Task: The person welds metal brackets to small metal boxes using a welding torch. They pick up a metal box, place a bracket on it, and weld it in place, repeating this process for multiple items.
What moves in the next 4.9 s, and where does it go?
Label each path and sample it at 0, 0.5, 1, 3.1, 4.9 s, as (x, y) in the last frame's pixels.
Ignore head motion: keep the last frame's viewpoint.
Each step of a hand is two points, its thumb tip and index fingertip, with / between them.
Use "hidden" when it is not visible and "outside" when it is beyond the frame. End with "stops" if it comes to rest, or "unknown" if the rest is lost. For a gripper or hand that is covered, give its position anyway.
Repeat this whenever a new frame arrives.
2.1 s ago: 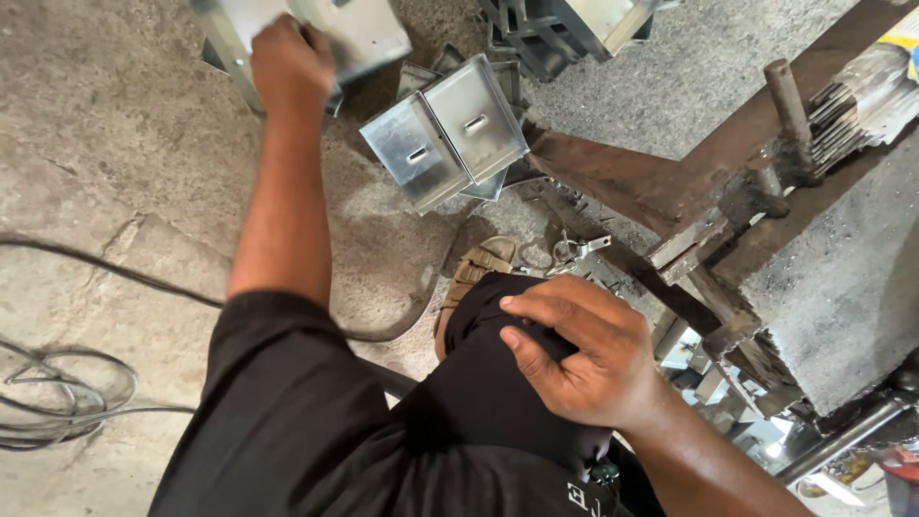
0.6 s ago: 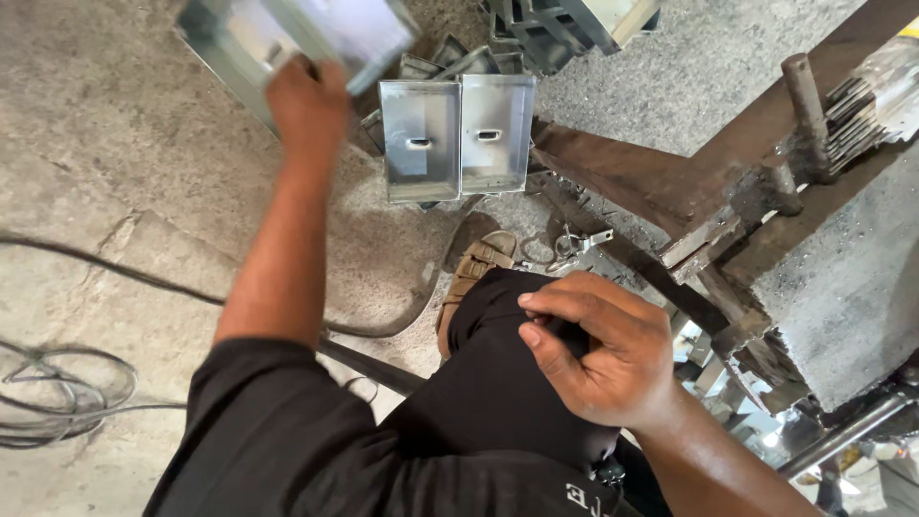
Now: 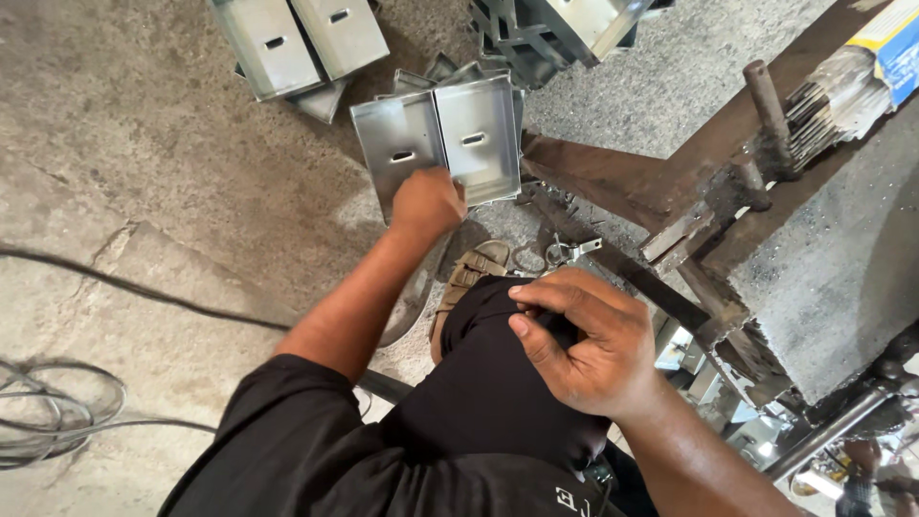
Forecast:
pair of slotted metal boxes: (438, 146) (417, 135) (417, 135) hidden hidden
pair of slotted metal boxes: (304, 34) (300, 41) (281, 30) (413, 132) hidden
pair of slotted metal boxes: hidden hidden (314, 91) hidden (464, 161)
left hand: (462, 180)/(445, 186) (328, 31)/(291, 38) (278, 29)/(277, 21) unknown
right hand: (515, 318)/(524, 292) (496, 304)/(502, 277) (498, 296)/(504, 270) (489, 288)/(493, 262) (707, 336)/(715, 339)

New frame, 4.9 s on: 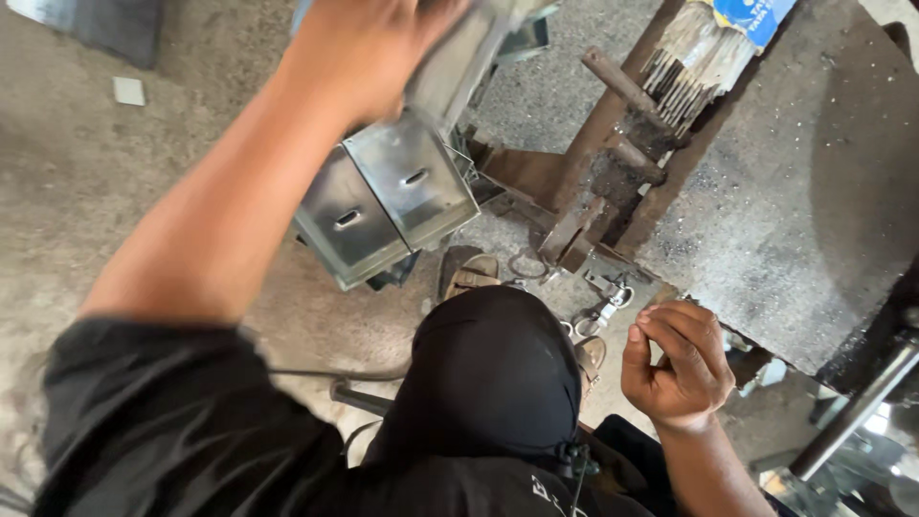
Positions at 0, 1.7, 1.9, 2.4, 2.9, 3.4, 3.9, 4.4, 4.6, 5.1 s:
shallow slotted metal box: hidden (341, 75) (334, 212) (277, 217) (277, 217) (277, 217) (243, 222) (263, 201) (263, 206) (234, 188)
shallow slotted metal box: hidden (465, 30) (417, 131) (321, 135) (321, 135) (321, 135) (321, 135) (321, 135) (321, 135) (332, 118)
pair of slotted metal boxes: (438, 50) (392, 228) hidden hidden hidden hidden hidden hidden hidden hidden
left hand: (383, 74)/(454, 16) (437, 146)/(428, 123) (424, 227)/(415, 206) (487, 130)/(457, 94) outside (220, 35)/(192, 73) (208, 153)/(197, 137) (207, 149)/(188, 138) (216, 148)/(163, 106) (352, 200)/(345, 193)
right hand: (639, 318)/(645, 320) (632, 312)/(633, 312) (632, 308)/(633, 308) (630, 313)/(629, 314) (621, 313)/(625, 311) (622, 306)/(625, 308) (622, 298)/(626, 301) stops

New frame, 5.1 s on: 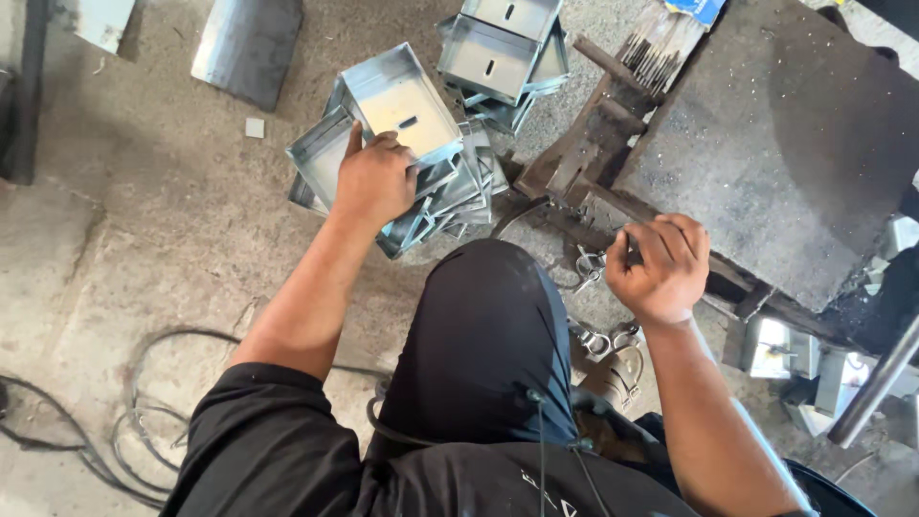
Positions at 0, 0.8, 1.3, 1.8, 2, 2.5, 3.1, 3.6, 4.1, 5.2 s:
shallow slotted metal box: (330, 161) (344, 187) (358, 199) (389, 204) (405, 211) (420, 214) (427, 199) (388, 205) (719, 296) (761, 286)
shallow slotted metal box: (402, 111) (397, 132) (412, 139) (444, 144) (461, 150) (475, 153) (477, 145) stops
left hand: (412, 174)/(407, 169) (257, 98)/(274, 113) (326, 130)/(351, 156) (356, 146)/(374, 162) (367, 149)/(383, 170) (377, 150)/(390, 173) (404, 235)/(423, 221) (361, 240)/(355, 222) (674, 276)/(664, 266) outside
right hand: (627, 233)/(629, 230) (629, 242)/(631, 238) (628, 245)/(631, 243) (625, 243)/(629, 239) (623, 243)/(628, 238) (621, 243)/(625, 238) (619, 239)/(625, 234) (736, 319)/(744, 310) (836, 363)/(840, 349) (728, 328)/(747, 299)

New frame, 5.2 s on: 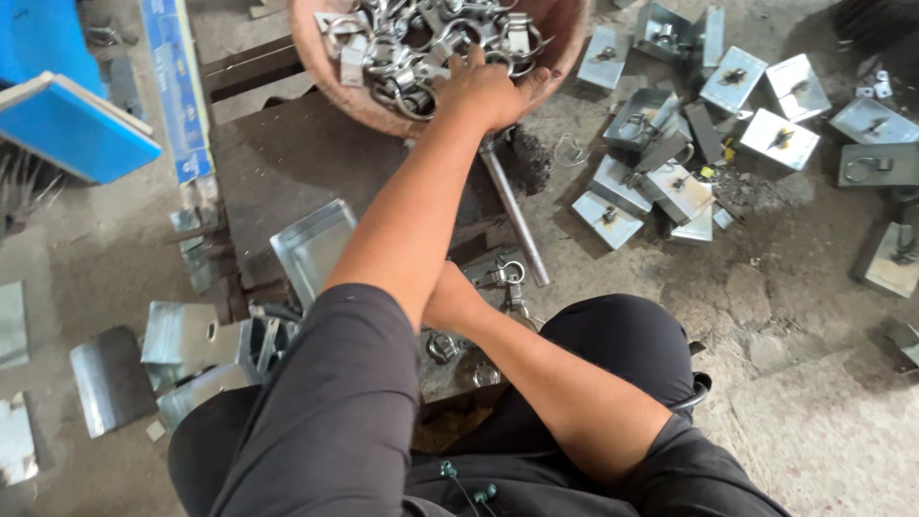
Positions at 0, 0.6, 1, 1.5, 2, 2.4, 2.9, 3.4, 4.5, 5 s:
shallow slotted metal box: (319, 251) (319, 251) (319, 251) (319, 251) (319, 251) (319, 251) (319, 251) (289, 259) (258, 181) (303, 225)
metal ring bracket: (467, 50) (416, 190) (316, 245) (332, 228) (337, 228) (334, 228) (331, 235) (280, 247) (246, 137) (303, 219)
metal-handled hammer: (510, 204) (510, 204) (509, 166) (460, 200) (692, 355) (364, 271) (389, 264) (484, 196) (418, 236) (491, 194)
left hand: (543, 75)/(499, 76) (385, 152)/(396, 156) (308, 217)/(309, 218) (321, 194)/(317, 202) (324, 193)/(324, 199) (328, 199)/(326, 197) (316, 211)/(303, 207) (267, 221)/(236, 221) (234, 187)/(220, 217) (300, 208)/(283, 194)
right hand: (391, 293)/(398, 260) (450, 218)/(486, 162) (514, 213)/(524, 172) (477, 259)/(489, 218) (690, 373)/(756, 347) (433, 338)/(440, 294) (473, 299)/(484, 270) (532, 226)/(538, 191) (488, 259)/(485, 226) (520, 226)/(525, 191)

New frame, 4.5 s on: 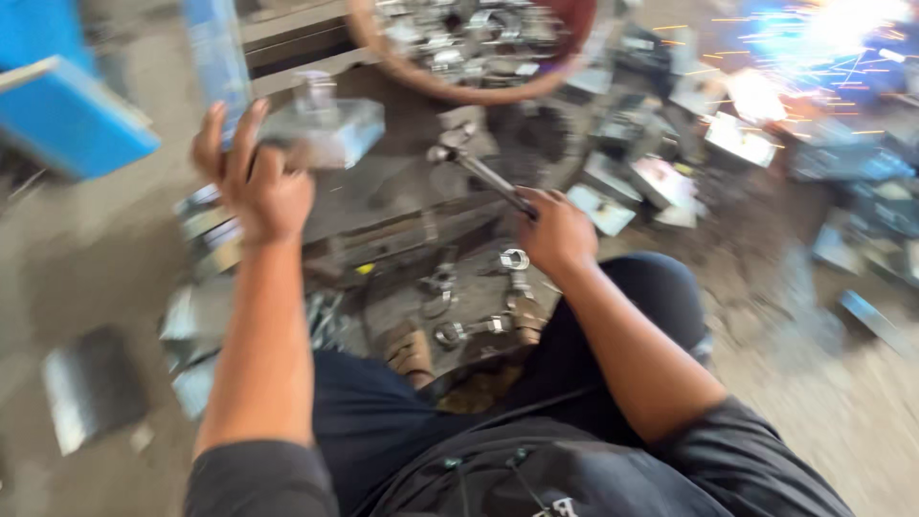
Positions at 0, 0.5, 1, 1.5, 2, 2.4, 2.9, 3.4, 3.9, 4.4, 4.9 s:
shallow slotted metal box: (327, 132) (354, 184) (350, 165) (356, 171) stops
metal ring bracket: (316, 93) (348, 182) (349, 168) (350, 154) stops
metal-handled hammer: (485, 172) (536, 150) (521, 176) stops
welding electrode holder with rod: hidden hidden hidden (736, 294) (706, 181) (534, 225) (513, 244) (503, 249) (503, 249) (501, 249) (495, 256)
left hand: (297, 142)/(284, 169) (346, 173)/(331, 159) (341, 143)/(335, 143) (345, 141)/(331, 138) (343, 143)/(336, 139) (340, 146)/(331, 142) (337, 148)/(328, 143) (336, 150)/(328, 145) (334, 151)/(327, 144) (335, 149)/(327, 142) (329, 154)/(323, 149)
right hand: (522, 217)/(519, 188) (540, 198)/(544, 166) (717, 250)/(757, 226) (752, 290)/(743, 278) (722, 162)/(706, 160) (487, 252)/(526, 216) (480, 260)/(505, 238) (475, 263)/(496, 237) (474, 263)/(494, 236) (472, 264)/(491, 238) (467, 271)/(495, 255)

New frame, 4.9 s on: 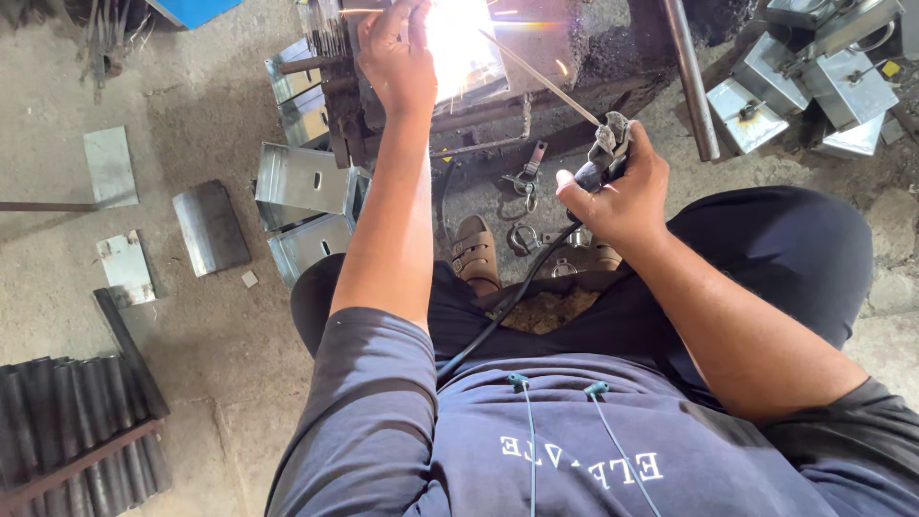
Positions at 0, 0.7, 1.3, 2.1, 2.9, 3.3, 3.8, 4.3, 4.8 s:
shallow slotted metal box: (459, 43) (459, 43) (459, 43) (438, 32) (470, 43) stops
metal ring bracket: (444, 8) (444, 8) (444, 8) (446, 65) (465, 30) (469, 27) hidden hidden hidden
welding electrode holder with rod: (603, 158) (603, 156) (671, 90) (718, 82) (667, 110) (663, 117) stops
left hand: (420, 8)/outside (421, 9)/(417, 1) (397, 18)/(369, 5) (399, 115)/(483, 79) (422, 124)/(386, 16) (416, 127)/(387, 14) stops
right hand: (564, 173)/(603, 158) (564, 171)/(600, 137) (628, 100)/(662, 77) (675, 74)/(713, 50) (636, 112)/(663, 86) (629, 133)/(653, 104) (624, 141)/(648, 108) stops

